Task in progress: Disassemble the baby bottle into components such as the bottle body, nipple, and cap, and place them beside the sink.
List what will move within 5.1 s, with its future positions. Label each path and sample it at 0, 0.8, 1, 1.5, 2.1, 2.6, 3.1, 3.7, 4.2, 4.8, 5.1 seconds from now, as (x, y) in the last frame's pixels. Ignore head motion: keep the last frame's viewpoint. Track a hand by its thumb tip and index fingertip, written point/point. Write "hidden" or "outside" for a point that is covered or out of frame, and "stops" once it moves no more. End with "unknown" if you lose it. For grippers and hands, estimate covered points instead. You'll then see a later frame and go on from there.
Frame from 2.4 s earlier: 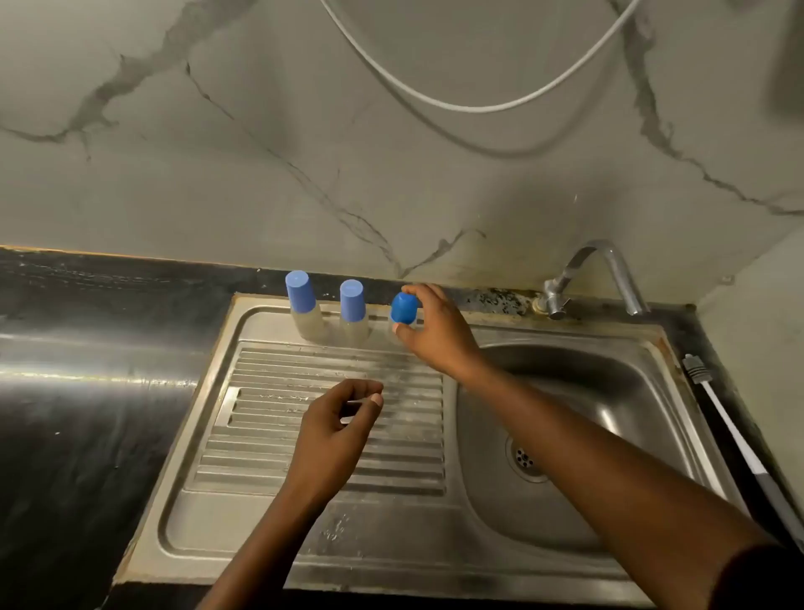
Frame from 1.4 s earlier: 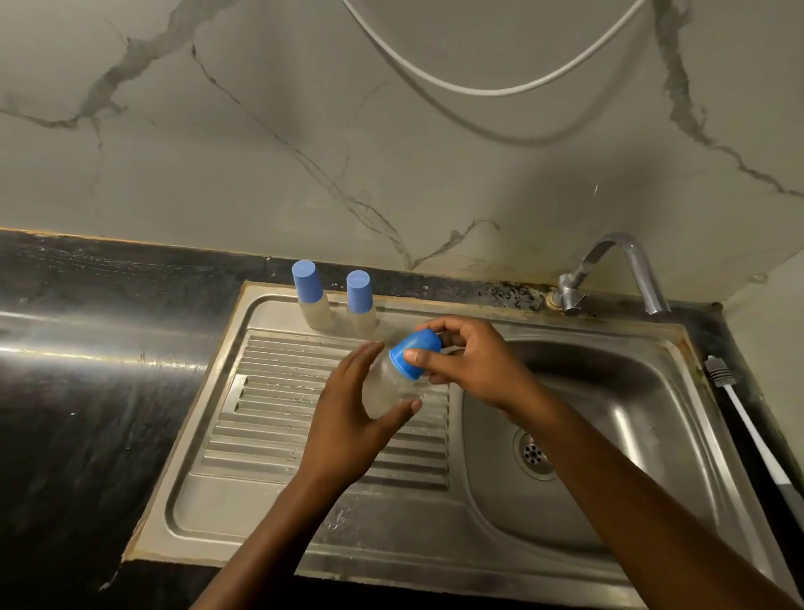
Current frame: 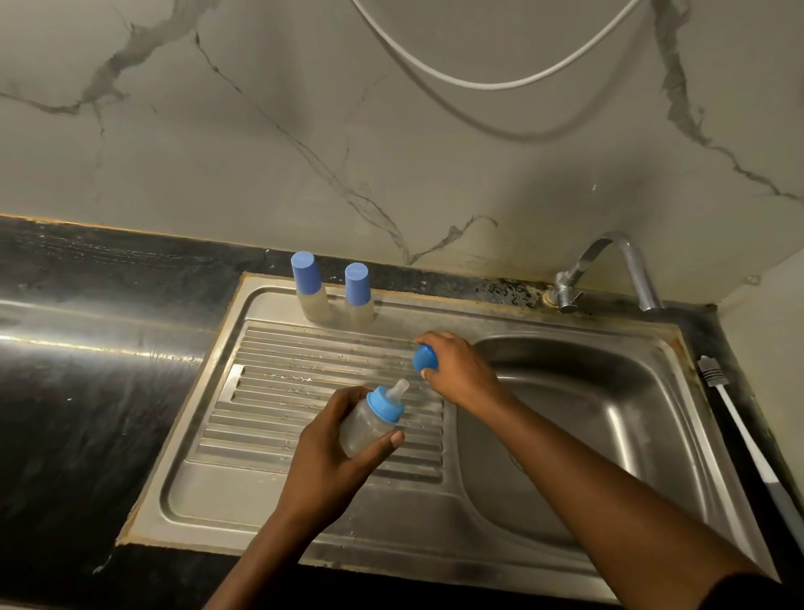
short clear bottle body: (363, 428) (364, 416) (371, 420) (391, 433) (394, 442) (395, 448) (399, 448) (406, 437) (418, 431) (417, 415) (414, 386)
bright blue screw ring: (384, 405) (387, 395) (396, 401) (425, 418) (422, 421) (424, 426) (430, 429) (438, 421) (449, 411) (470, 395) (474, 401)
clear silicone nipple: (398, 390) (402, 382) (411, 390) (441, 406) (441, 412) (445, 419) (449, 421) hidden hidden hidden hidden
left hand: (399, 434)/(376, 400) (397, 426)/(374, 387) (406, 432)/(385, 392) (432, 456)/(416, 408) (432, 470)/(393, 435) (433, 475)/(396, 438) (435, 476)/(401, 438) (440, 464)/(402, 430) (451, 449)/(442, 405) (434, 435)/(423, 396) (433, 402)/(414, 371)
right hand: (426, 370)/(418, 339) (424, 372)/(432, 333) (431, 342)/(436, 353) (399, 418)/(424, 428) (425, 438)/(416, 406) (421, 437)/(416, 416) (426, 447)/(415, 409) (448, 407)/(451, 400) (463, 400)/(465, 400) (483, 387)/(489, 392) (484, 393)/(494, 400)

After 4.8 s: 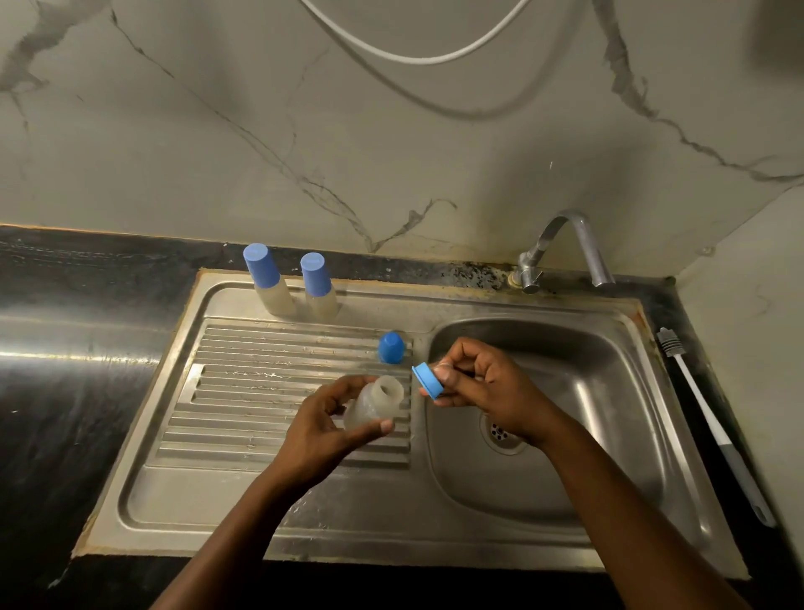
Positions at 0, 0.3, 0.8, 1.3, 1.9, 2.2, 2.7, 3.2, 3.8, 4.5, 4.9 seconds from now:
short clear bottle body: (374, 404) (375, 374) (387, 374) stops
bright blue screw ring: (427, 380) (433, 385) (439, 391) (434, 390) (400, 414) (392, 416) (413, 401) (386, 424) stops
clear silicone nipple: hidden hidden hidden hidden (418, 405) (410, 410) (374, 421) (350, 459) (374, 464) (384, 472) (379, 473)
left hand: (392, 423)/(381, 384) (394, 389)/(375, 359) (404, 389)/(387, 361) (397, 402)/(366, 346) (385, 425)/(402, 417) (376, 418)/(401, 416) (356, 424)/(372, 420) (333, 456)/(350, 465) (357, 459)/(365, 475) (341, 448)/(349, 456) (316, 420)/(325, 424)
right hand: (439, 371)/(446, 376) (443, 377)/(453, 383) (449, 384)/(456, 387) (443, 383)/(450, 384) (417, 408)/(414, 398) (408, 423)/(406, 401) (413, 423)/(417, 383) (382, 443)/(381, 416) (377, 465)/(380, 450) (382, 485)/(379, 455) (354, 396)/(358, 373)

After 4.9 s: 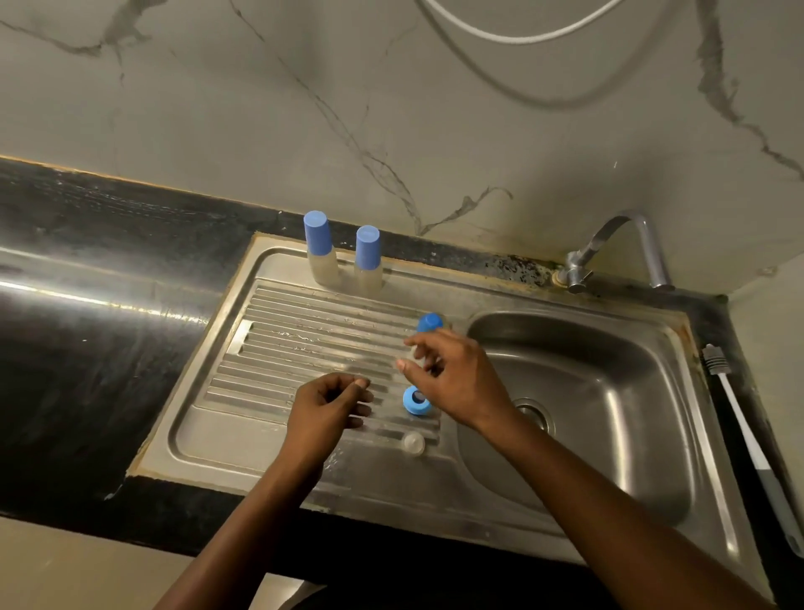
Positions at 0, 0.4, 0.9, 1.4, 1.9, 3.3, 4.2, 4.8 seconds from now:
periwinkle flat-topped bottle cap: (368, 243) (366, 243) (371, 259) (371, 325) (381, 346) (374, 316) (378, 317) (382, 317)
tall translucent bottle body: (369, 279) (365, 280) (349, 296) (336, 362) (333, 379) (299, 382) (313, 384) (329, 393)
periwinkle screw ring: (368, 262) (367, 262) (360, 277) (356, 343) (362, 363) (325, 363) (343, 368) (362, 377)
clear silicone nipple: hidden hidden hidden hidden hidden (334, 344) (352, 354) (372, 359)
left hand: (360, 382)/(367, 387) (325, 363)/(334, 364) (325, 363)/(317, 337) (365, 360)/(348, 326) (366, 375)/(363, 352) (328, 378)/(326, 354) (353, 391)/(327, 358) (370, 409)/(337, 377)
right hand: (400, 363)/(405, 343) (361, 272)/(366, 219) (363, 272)/(365, 244) (363, 321)/(366, 308) (379, 357)/(372, 334) (384, 326)/(369, 313) (321, 332)/(343, 346) (335, 370)/(345, 353)

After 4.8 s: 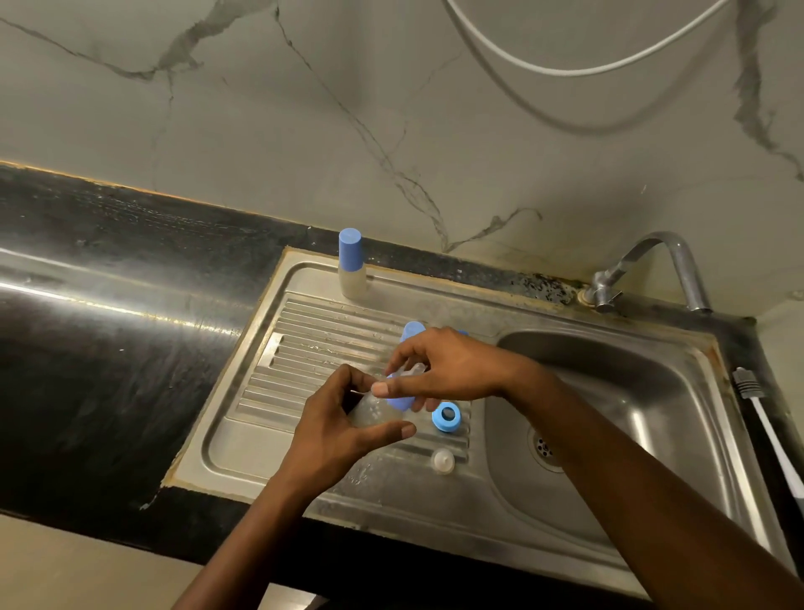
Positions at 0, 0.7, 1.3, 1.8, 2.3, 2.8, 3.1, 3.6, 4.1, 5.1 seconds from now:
tall translucent bottle body: (374, 410) (390, 386) (405, 360) stops
periwinkle screw ring: (401, 394) (445, 368) (474, 368) (463, 363) (423, 386) (425, 394) (425, 394) (423, 394) (422, 392) (441, 388)
clear silicone nipple: (413, 376) (464, 360) (497, 364) (487, 361) (446, 378) (434, 390) (434, 390) (433, 390) (436, 386) hidden
left hand: (412, 426)/(378, 394) (413, 406)/(395, 374) (424, 375)/(408, 349) (411, 365)/(389, 338) (418, 384)/(437, 386) (410, 388)/(431, 386) (413, 389)/(429, 387) (416, 393)/(434, 391) (407, 386)/(423, 389) (430, 398)/(432, 375)
right hand: (379, 387)/(385, 370) (443, 385)/(430, 351) (470, 386)/(467, 351) (456, 383)/(456, 342) (433, 392)/(421, 359) (446, 381)/(427, 367) (438, 387)/(427, 368) (432, 384)/(426, 372) (443, 386)/(425, 371) (440, 387)/(432, 377)

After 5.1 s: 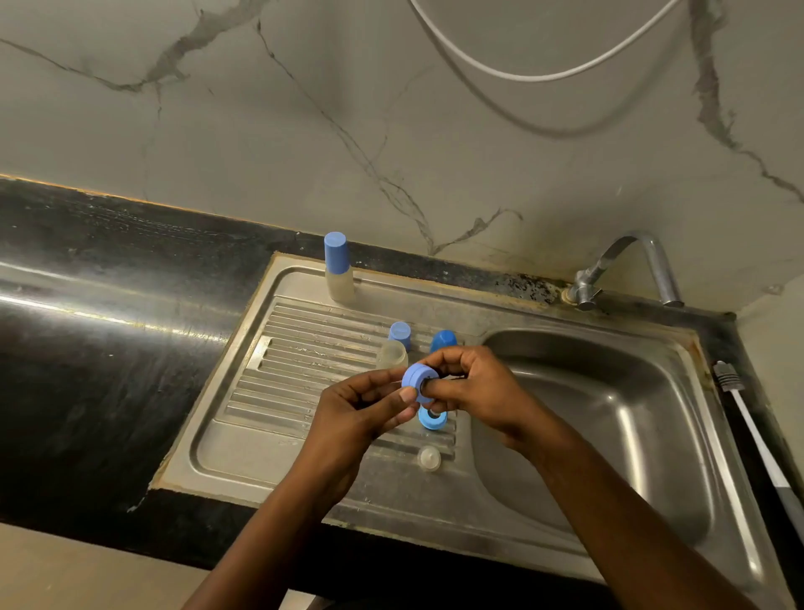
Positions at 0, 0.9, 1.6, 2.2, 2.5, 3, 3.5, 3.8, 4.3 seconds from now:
periwinkle screw ring: (420, 382) (384, 408) (381, 409) (373, 412) (379, 408) stops
clear silicone nipple: hidden hidden (347, 426) (347, 449) (368, 447) (382, 453) stops
left hand: (408, 392)/(412, 371) (361, 413)/(371, 397) (326, 429)/(326, 405) (335, 451)/(338, 427) (363, 446)/(362, 426) (369, 447)/(374, 430) (333, 382)/(334, 373) (334, 297)/(309, 270) (348, 276)/(331, 255)
right hand: (419, 382)/(413, 372) (393, 406)/(384, 385) (386, 405)/(384, 395) (386, 406)/(387, 411) (393, 398)/(395, 407) (403, 403)/(396, 401) (389, 380)/(384, 378) (372, 358)/(368, 359) (379, 329)/(378, 322)

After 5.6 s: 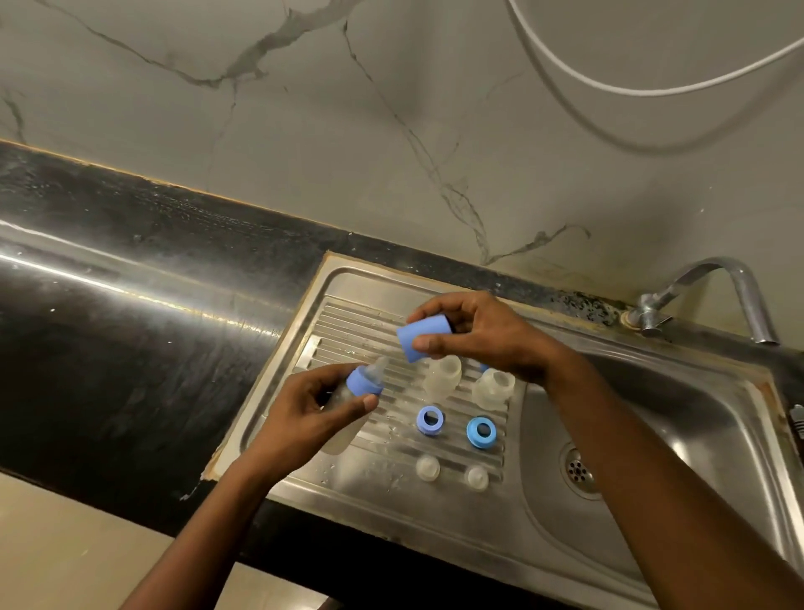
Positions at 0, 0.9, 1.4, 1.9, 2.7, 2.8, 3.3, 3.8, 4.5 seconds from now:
periwinkle flat-topped bottle cap: (425, 337) (397, 334) stops
tall translucent bottle body: (344, 416) (335, 409) (333, 397) (357, 403) (364, 389) (367, 391) (372, 380) (394, 364) (395, 367)
periwinkle screw ring: (364, 384) (349, 373) (352, 371) (383, 386) (385, 363) (392, 369) (418, 361) (435, 373) (423, 379)
clear silicone nipple: (378, 369) (360, 357) (367, 358) (380, 354) (403, 349) (405, 351) (430, 346) (453, 367) (445, 372)
left hand: (372, 399)/(373, 370) (358, 388)/(353, 364) (364, 386)/(355, 366) (391, 425)/(360, 385) (394, 402)/(378, 370) (396, 402)/(380, 376) (390, 403)/(377, 370) (411, 384)/(393, 355) (381, 371)/(374, 361)
right hand: (419, 344)/(413, 323) (401, 343)/(392, 322) (386, 326)/(387, 301) (362, 374)/(383, 374) (386, 368)/(378, 348) (400, 379)/(377, 356) (434, 375)/(405, 352) (433, 389)/(426, 354) (429, 386)/(421, 355)

